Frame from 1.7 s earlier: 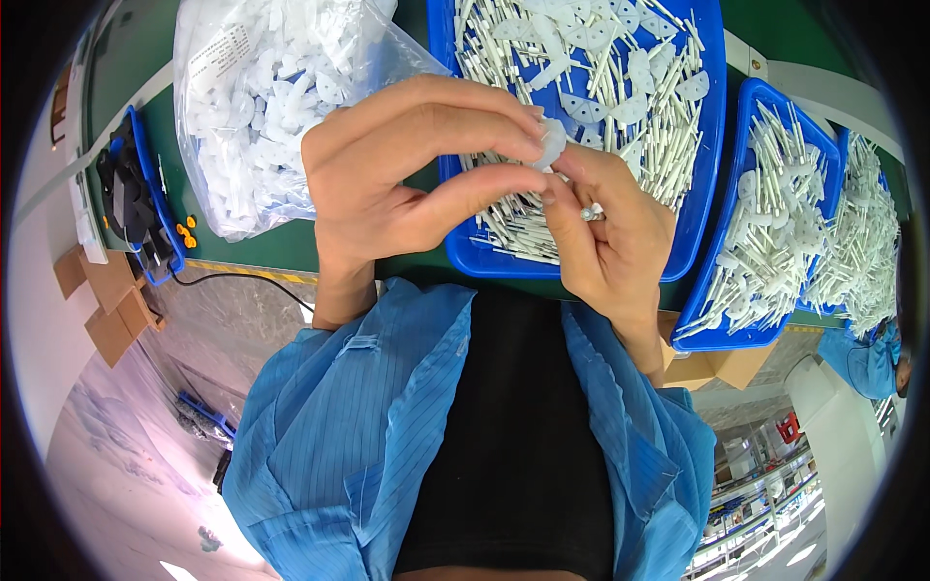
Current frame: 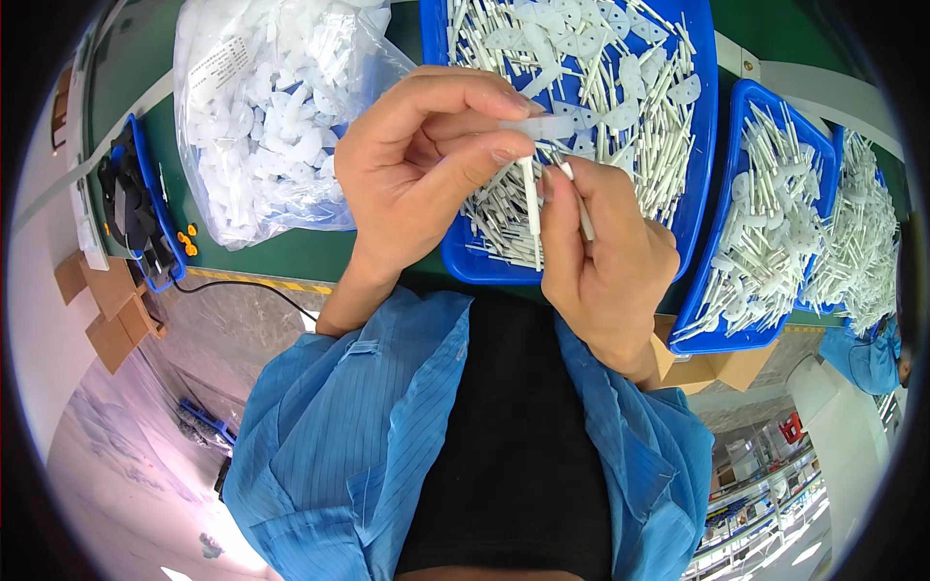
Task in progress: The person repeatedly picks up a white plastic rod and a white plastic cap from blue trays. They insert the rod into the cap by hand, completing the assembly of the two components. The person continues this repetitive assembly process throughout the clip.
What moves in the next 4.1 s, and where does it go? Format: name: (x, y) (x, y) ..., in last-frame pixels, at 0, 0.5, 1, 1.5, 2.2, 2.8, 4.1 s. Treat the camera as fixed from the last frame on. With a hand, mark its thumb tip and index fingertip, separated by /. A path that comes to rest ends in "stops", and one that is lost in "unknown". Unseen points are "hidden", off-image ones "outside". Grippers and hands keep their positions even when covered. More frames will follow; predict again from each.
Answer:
white semicircular plastic cap: (538, 128) (550, 144) (559, 159) (553, 174) (472, 100) (489, 87) (522, 103)
white plastic rod: (532, 208) (524, 222) (515, 237) (496, 212) (472, 182) (466, 169) (493, 177)
white plastic rod: (578, 203) (582, 181) (566, 188) (536, 181) (493, 173) (489, 165) (518, 177)
left hand: (510, 150)/(501, 105) (529, 174)/(519, 123) (526, 199)/(515, 147) (543, 215)/(539, 152) (445, 131)/(419, 88) (440, 96)/(451, 69) (479, 118)/(479, 86)
right hand: (545, 179)/(565, 170) (549, 182)/(564, 171) (543, 195)/(549, 173) (538, 202)/(550, 169) (515, 126)/(532, 124) (575, 160)/(586, 159) (549, 165)/(539, 165)

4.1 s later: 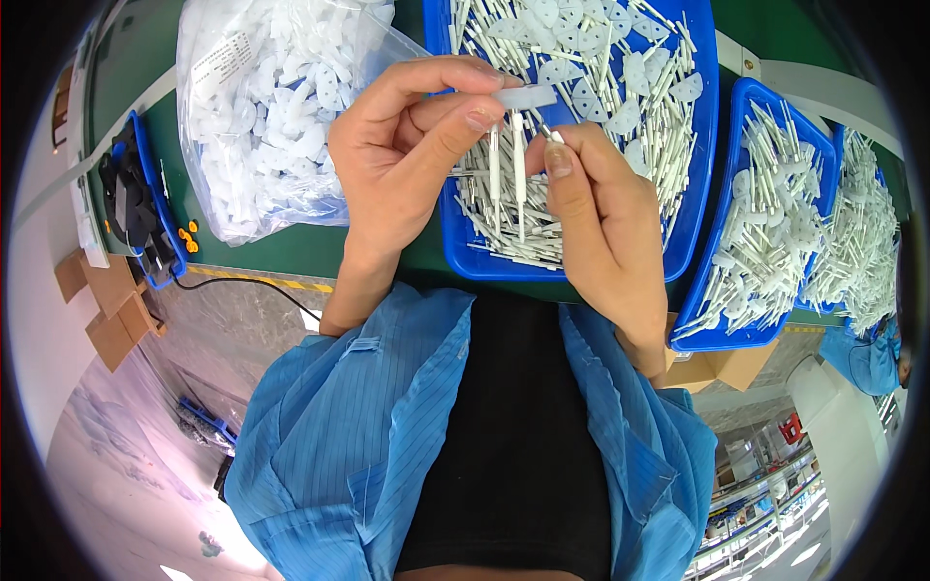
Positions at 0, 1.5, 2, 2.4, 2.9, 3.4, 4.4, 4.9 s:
white semicircular plastic cap: (523, 97) (551, 133) (548, 135) (544, 153) (571, 91) (577, 128) (566, 105) (574, 128)
white plastic rod: (494, 171) hidden hidden (530, 229) (559, 162) (553, 172) (541, 195) hidden
white plastic rod: (519, 171) (539, 201) (541, 211) (541, 229) (577, 166) (581, 162) (575, 189) (563, 216)
white plastic rod: (557, 141) (566, 170) (569, 173) (562, 188) (627, 188) (620, 195) (623, 200) (605, 149)
left hand: (480, 113)/(480, 81) (539, 159)/(550, 112) (538, 168)/(558, 112) (532, 167)/(565, 128) (542, 112)/(552, 66) (549, 154)/(566, 101) (538, 131)/(555, 78) (550, 158)/(556, 107)
right hand: (550, 160)/(540, 160) (540, 176)/(563, 162) (537, 182)/(569, 172) (543, 195)/(563, 167) (580, 181)/(583, 168) (571, 187)/(582, 183) (586, 168)/(591, 182) (595, 166)/(595, 162)

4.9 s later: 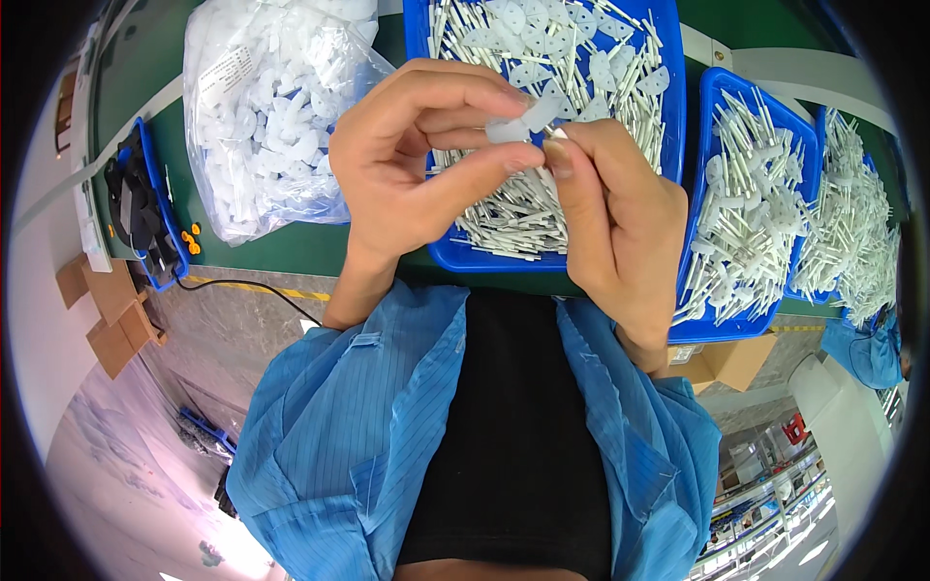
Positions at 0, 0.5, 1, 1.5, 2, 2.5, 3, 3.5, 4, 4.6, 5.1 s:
white semicircular plastic cap: (529, 119) (530, 154) (519, 179) (677, 181) hidden hidden hidden hidden hidden hidden hidden
white plastic rod: (521, 197) (510, 222) hidden hidden hidden hidden hidden hidden hidden hidden hidden
white plastic rod: (559, 137) (553, 168) (551, 191) hidden hidden hidden hidden hidden hidden hidden hidden
white semicircular plastic cap: hidden hidden hidden hidden (523, 81) (496, 83) (497, 77) (504, 94) (489, 128) (494, 126) (484, 136)
white plastic rod: hidden hidden hidden hidden hidden (586, 97) (523, 114) (540, 143) (509, 142) hidden hidden
left hand: (510, 147)/(510, 101) (521, 174)/(510, 132) (511, 197)/(512, 155) (566, 160)/(570, 100) (520, 89)/(525, 65) (490, 100)/(497, 66) (479, 98)/(486, 60) (478, 119)/(467, 89) (474, 146)/(456, 116) (485, 164)/(473, 104) (482, 160)/(479, 158)
right hand: (551, 152)/(552, 149) (517, 176)/(538, 162) (533, 192)/(536, 169) (725, 197)/(696, 149) (786, 219)/(782, 182) (621, 108)/(618, 91) (516, 137)/(517, 105) (510, 134)/(510, 126) (479, 165)/(490, 161) (509, 168)/(505, 142) (496, 111)/(471, 148)

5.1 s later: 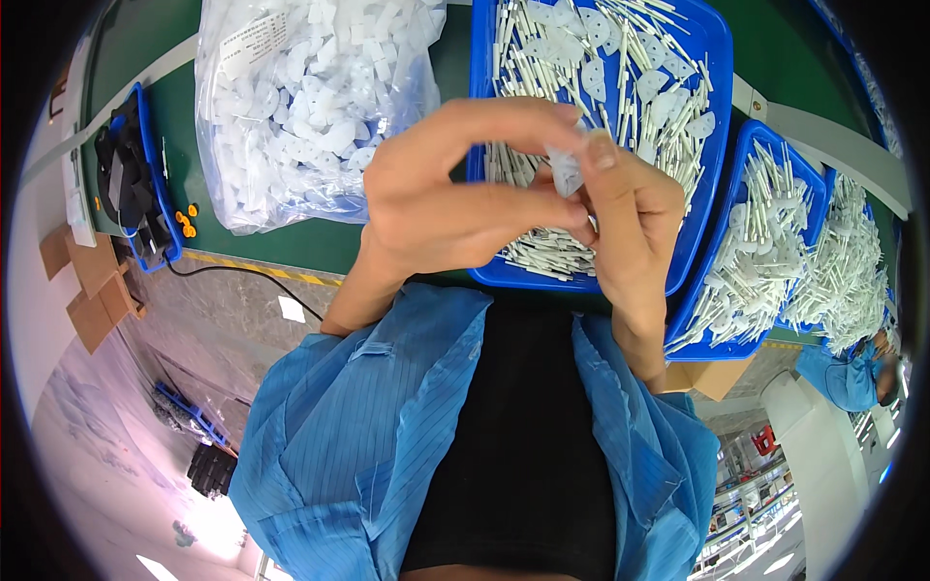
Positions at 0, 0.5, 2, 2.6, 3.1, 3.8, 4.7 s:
white semicircular plastic cap: (565, 170) (520, 104) (560, 139) (591, 168) (580, 171) (565, 165) (541, 78)
white plastic rod: hidden hidden (571, 214) (555, 239) hidden hidden (520, 147)
white plastic rod: hidden hidden (589, 156) (598, 186) hidden hidden (536, 145)
left hand: (555, 191)/(563, 195) (503, 128)/(498, 79) (547, 166)/(543, 116) (565, 195)/(564, 143) (569, 203)/(596, 130) (548, 191)/(542, 153) (510, 85)/(523, 61)
right hand: (585, 148)/(545, 176) (578, 112)/(591, 96) (573, 173)/(568, 169) (568, 187)/(582, 178) (570, 187)/(581, 166) (552, 197)/(559, 180) (584, 148)/(604, 131)

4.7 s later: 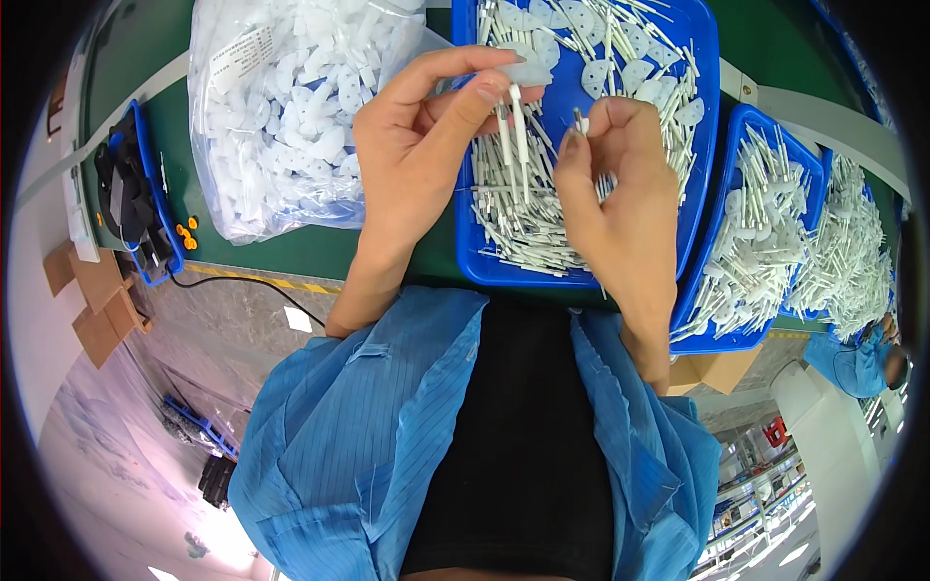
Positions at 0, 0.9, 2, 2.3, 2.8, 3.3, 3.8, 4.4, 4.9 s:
white semicircular plastic cap: (523, 73) (541, 81) (551, 184) (545, 194) (521, 170) (617, 180) hidden hidden hidden
white plastic rod: (506, 142) (519, 158) hidden hidden hidden hidden hidden hidden hidden
white plastic rod: (522, 139) (535, 156) (523, 261) hidden hidden hidden hidden hidden hidden
white plastic rod: (584, 128) (597, 165) (561, 198) hidden hidden hidden hidden hidden hidden
white semicircular plastic cap: hidden hidden hidden hidden hidden hidden (519, 46) (487, 58) (567, 92)
white plastic rod: hidden hidden hidden hidden hidden hidden hidden (551, 108) (609, 152)
left hand: (493, 81)/(506, 58) (505, 88)/(516, 59) (543, 210)/(517, 152) (557, 229)/(565, 171) (507, 210)/(493, 194) (607, 203)/(605, 178) (529, 65)/(535, 41) (476, 72)/(474, 28) (539, 112)/(546, 69)
right hand: (572, 141)/(592, 123) (564, 142)/(582, 147) (514, 209)/(540, 196) (548, 207)/(561, 186) (498, 202)/(507, 188) (657, 219)/(631, 154) (796, 277)/(801, 263) (572, 126)/(581, 127) (575, 151)/(586, 142)

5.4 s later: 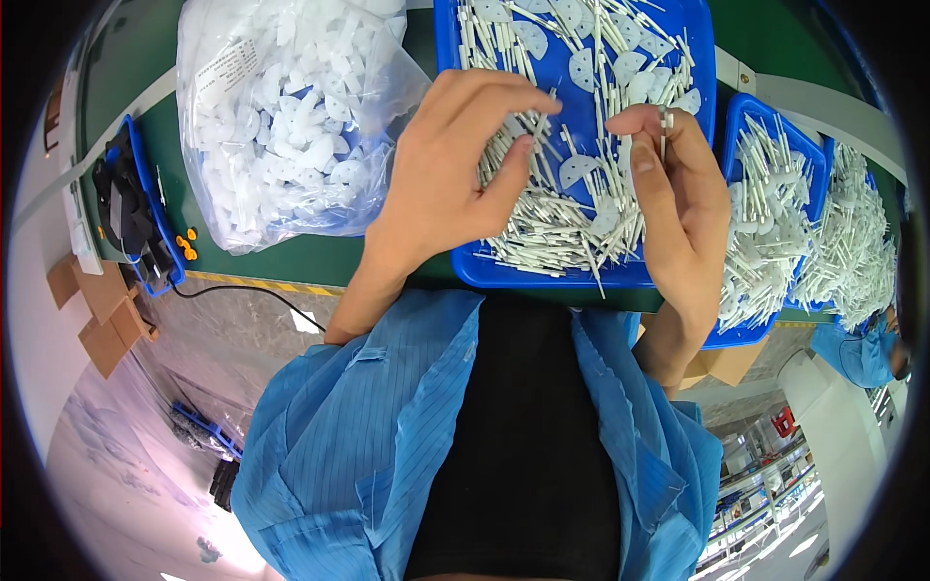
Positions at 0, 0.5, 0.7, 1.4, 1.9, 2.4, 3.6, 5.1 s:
white semicircular plastic cap: hidden hidden hidden hidden hidden hidden (511, 117) (545, 128)
white plastic rod: (664, 138) (590, 167) (591, 170) (610, 171) (613, 194) (591, 184) (594, 157) (571, 158)
left hand: (517, 129)/(540, 102) (567, 172)/(574, 145) (576, 191)/(576, 174) (567, 167)/(564, 128) (568, 189)/(570, 148) (554, 186)/(549, 118) (512, 128)/(519, 101) (525, 157)/(514, 131)
right hand: (635, 152)/(620, 128) (637, 182)/(609, 81) (620, 169)/(597, 57) (690, 205)/(691, 146) (640, 218)/(639, 188) (608, 196)/(618, 172) (599, 164)/(588, 173) (576, 176)/(560, 177)

